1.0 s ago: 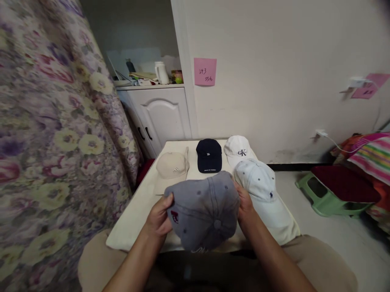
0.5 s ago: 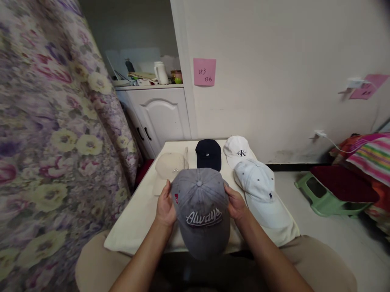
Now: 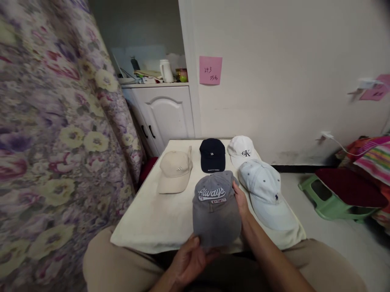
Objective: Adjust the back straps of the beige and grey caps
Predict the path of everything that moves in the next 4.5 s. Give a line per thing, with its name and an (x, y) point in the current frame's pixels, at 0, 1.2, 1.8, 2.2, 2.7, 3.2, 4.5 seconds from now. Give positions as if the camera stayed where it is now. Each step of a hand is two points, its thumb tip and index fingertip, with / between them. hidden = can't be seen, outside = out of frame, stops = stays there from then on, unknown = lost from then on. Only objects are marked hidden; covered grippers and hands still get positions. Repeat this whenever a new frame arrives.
grey cap with white script lettering: (215, 207) (170, 135) (169, 166) (170, 143) (171, 165) (171, 172) (173, 173)
left hand: (203, 239)/(205, 229) (160, 147)/(159, 139) (160, 178)/(156, 167) (159, 148)/(157, 141) (161, 180)/(158, 170) (160, 190)/(160, 182) (157, 193)/(159, 194)
right hand: (231, 181)/(222, 182) (211, 195)/(209, 196) (209, 196)/(207, 197) (208, 197)/(207, 197) stops

